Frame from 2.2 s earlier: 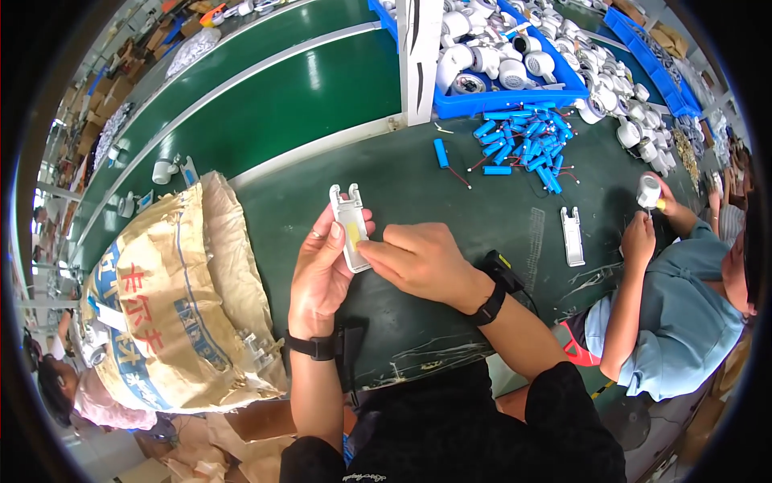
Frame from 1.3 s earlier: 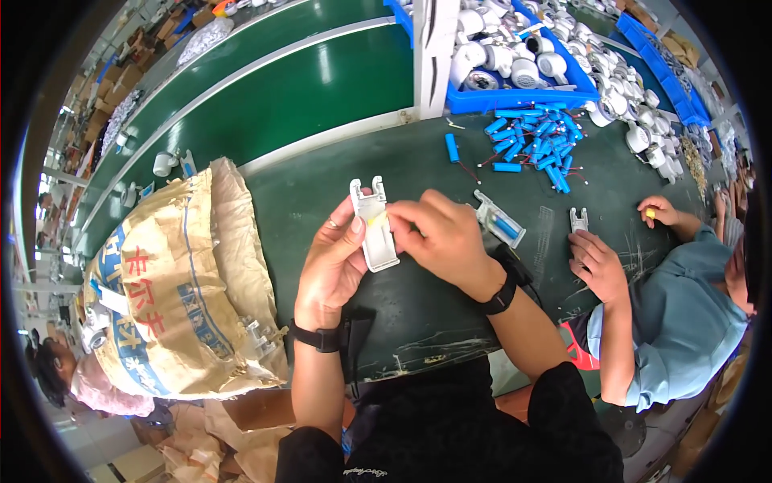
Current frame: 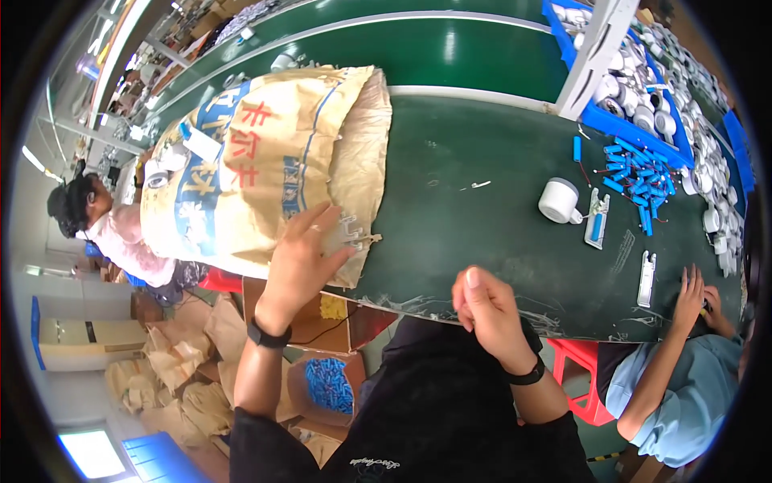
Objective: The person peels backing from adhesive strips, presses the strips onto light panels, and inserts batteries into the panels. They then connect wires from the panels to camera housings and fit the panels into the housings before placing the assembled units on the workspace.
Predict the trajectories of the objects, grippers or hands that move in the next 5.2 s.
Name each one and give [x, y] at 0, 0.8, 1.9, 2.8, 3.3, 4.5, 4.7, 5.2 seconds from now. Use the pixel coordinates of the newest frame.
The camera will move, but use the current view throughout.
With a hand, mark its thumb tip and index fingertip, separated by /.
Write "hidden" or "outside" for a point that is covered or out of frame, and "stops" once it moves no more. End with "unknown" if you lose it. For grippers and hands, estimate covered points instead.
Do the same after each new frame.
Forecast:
white plastic light panel: hidden hidden [441, 186] [483, 148] [489, 157] [557, 174] [671, 246] [676, 243]
white plastic light panel: hidden hidden [475, 193] [492, 194] stops
white plastic light panel: hidden hidden [427, 174] [413, 182] stops
white plastic light panel: hidden hidden [406, 178] [397, 154] stops
left hand: [338, 245]/[333, 211] [346, 249]/[356, 225] [407, 187]/[387, 161] [458, 129]/[491, 135] [471, 136]/[493, 136] [477, 143]/[487, 132] [472, 135]/[478, 131] [481, 201]/[492, 174]
right hand: [464, 275]/[454, 304] [355, 345]/[353, 341] [475, 201]/[488, 162] [498, 179]/[500, 161] [494, 183]/[491, 170] [566, 206]/[559, 208] [672, 266]/[667, 274] [691, 272]/[690, 273]

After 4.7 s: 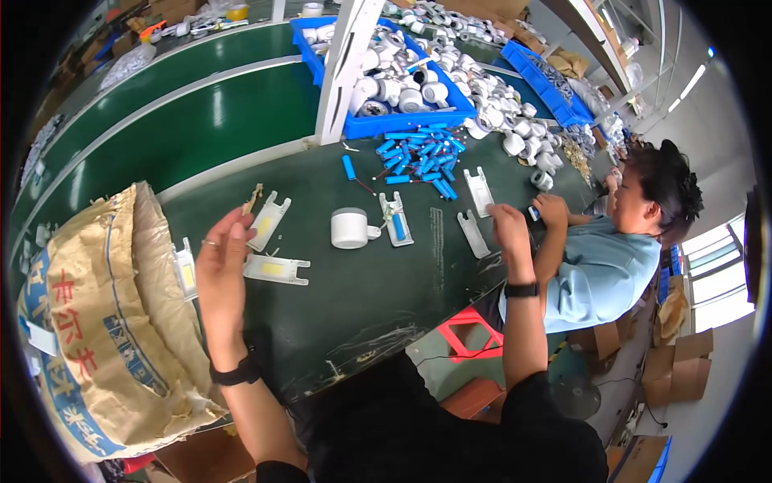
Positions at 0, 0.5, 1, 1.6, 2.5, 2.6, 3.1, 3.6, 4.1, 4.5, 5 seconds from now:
white plastic light panel: [276, 269] [277, 273] [262, 256] [255, 255] [261, 258] [259, 259] [261, 260] [269, 256] [272, 257] [369, 220] [478, 214]
yellow adhesive backing strip: [271, 269] [271, 271] [264, 264] [256, 257] [260, 259] [260, 260] [259, 260] [318, 215] [348, 269] hidden hidden
left hand: [235, 224]/[241, 211] [276, 275]/[272, 245] [270, 228]/[271, 225] [229, 228]/[251, 208] [235, 229]/[258, 210] [234, 229]/[257, 212] [234, 228]/[258, 218] [243, 225]/[272, 216] [231, 229]/[263, 217] [228, 237]/[245, 212] [203, 244]/[200, 236]
right hand: [489, 205]/[489, 214] [512, 194]/[512, 195] [300, 257]/[292, 244] [279, 275]/[267, 269] [279, 277]/[267, 272] [282, 279]/[271, 273] [283, 277]/[272, 275] [328, 212]/[328, 206] [332, 227]/[328, 244] [388, 236]/[382, 239] [493, 230]/[499, 216]

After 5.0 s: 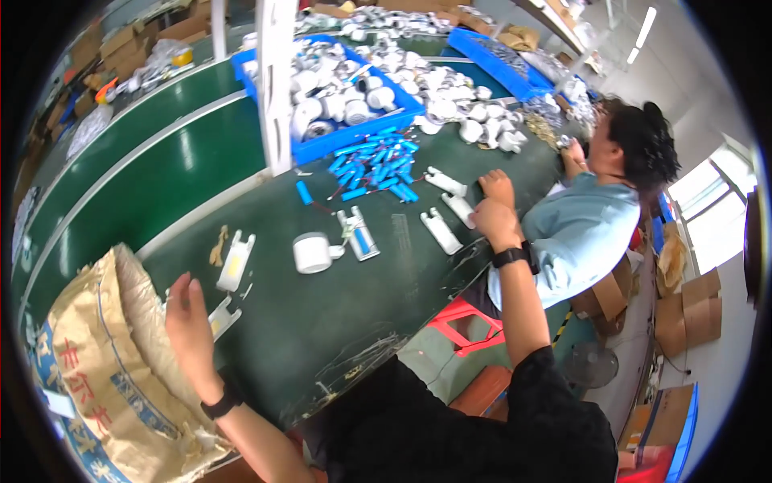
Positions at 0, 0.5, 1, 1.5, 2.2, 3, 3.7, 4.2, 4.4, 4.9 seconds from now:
white plastic light panel: [235, 261] [248, 247] [201, 285] [225, 278] [228, 282] [235, 284] [240, 277] [454, 229] stops
left hand: [191, 281]/[188, 274] [259, 258]/[240, 247] [170, 271]/[194, 262] [199, 267]/[217, 244] [203, 267]/[226, 245] [201, 274]/[217, 251] [202, 264]/[216, 250] [416, 228]/[409, 227] [419, 231]/[407, 221] [234, 324]/[213, 300]
right hand: [477, 222]/[481, 207] [361, 228]/[348, 228] [228, 289]/[229, 276] [260, 301]/[246, 294] [260, 301]/[247, 296] [261, 314]/[255, 306] [288, 230]/[280, 255] [444, 307]/[440, 340] [447, 328]/[444, 336] [349, 357]/[353, 376]

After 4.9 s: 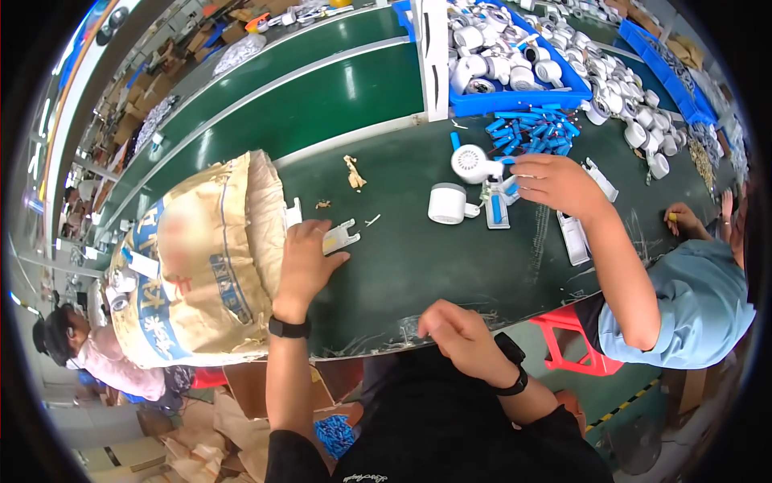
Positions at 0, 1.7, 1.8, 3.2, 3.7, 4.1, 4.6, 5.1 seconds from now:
white plastic light panel: [573, 239] [573, 239] [573, 239] [573, 239] [573, 239] [577, 245] [599, 218] [600, 218]
white plastic light panel: [582, 229] [582, 229] [582, 229] [582, 229] [582, 229] [601, 230] [609, 208] [609, 208]
white plastic light panel: [338, 238] [414, 278] [433, 276] [559, 255] [559, 261] [560, 261] [589, 227] [591, 227]
left hand: [341, 251]/[328, 223] [403, 243]/[428, 245] [420, 241]/[443, 245] [551, 290]/[551, 213] [545, 291]/[568, 216] [552, 285]/[567, 216] [567, 272]/[576, 216] [320, 216]/[299, 215]
right hand: [428, 316]/[425, 336] [488, 265]/[487, 257] [493, 274]/[492, 265] [603, 287]/[597, 303] [593, 260]/[606, 247] [596, 249]/[610, 245] [605, 280]/[600, 261] [380, 244]/[373, 238]

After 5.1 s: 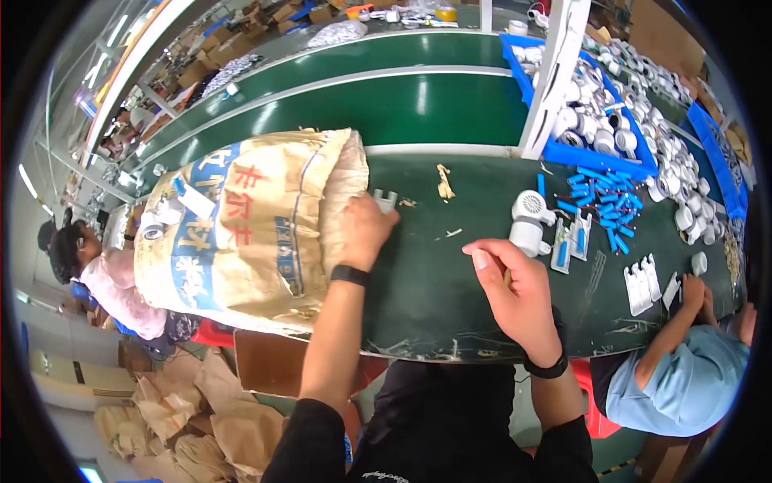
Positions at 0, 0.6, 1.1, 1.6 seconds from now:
white plastic light panel: [384, 205] [435, 206] [451, 210] [451, 213]
left hand: [396, 213]/[374, 206] [420, 190]/[448, 194] [435, 196]/[453, 188] [437, 199]/[456, 189]
right hand: [480, 254]/[471, 248] [455, 237]/[450, 222] [457, 238]/[452, 225] [461, 233]/[457, 223]

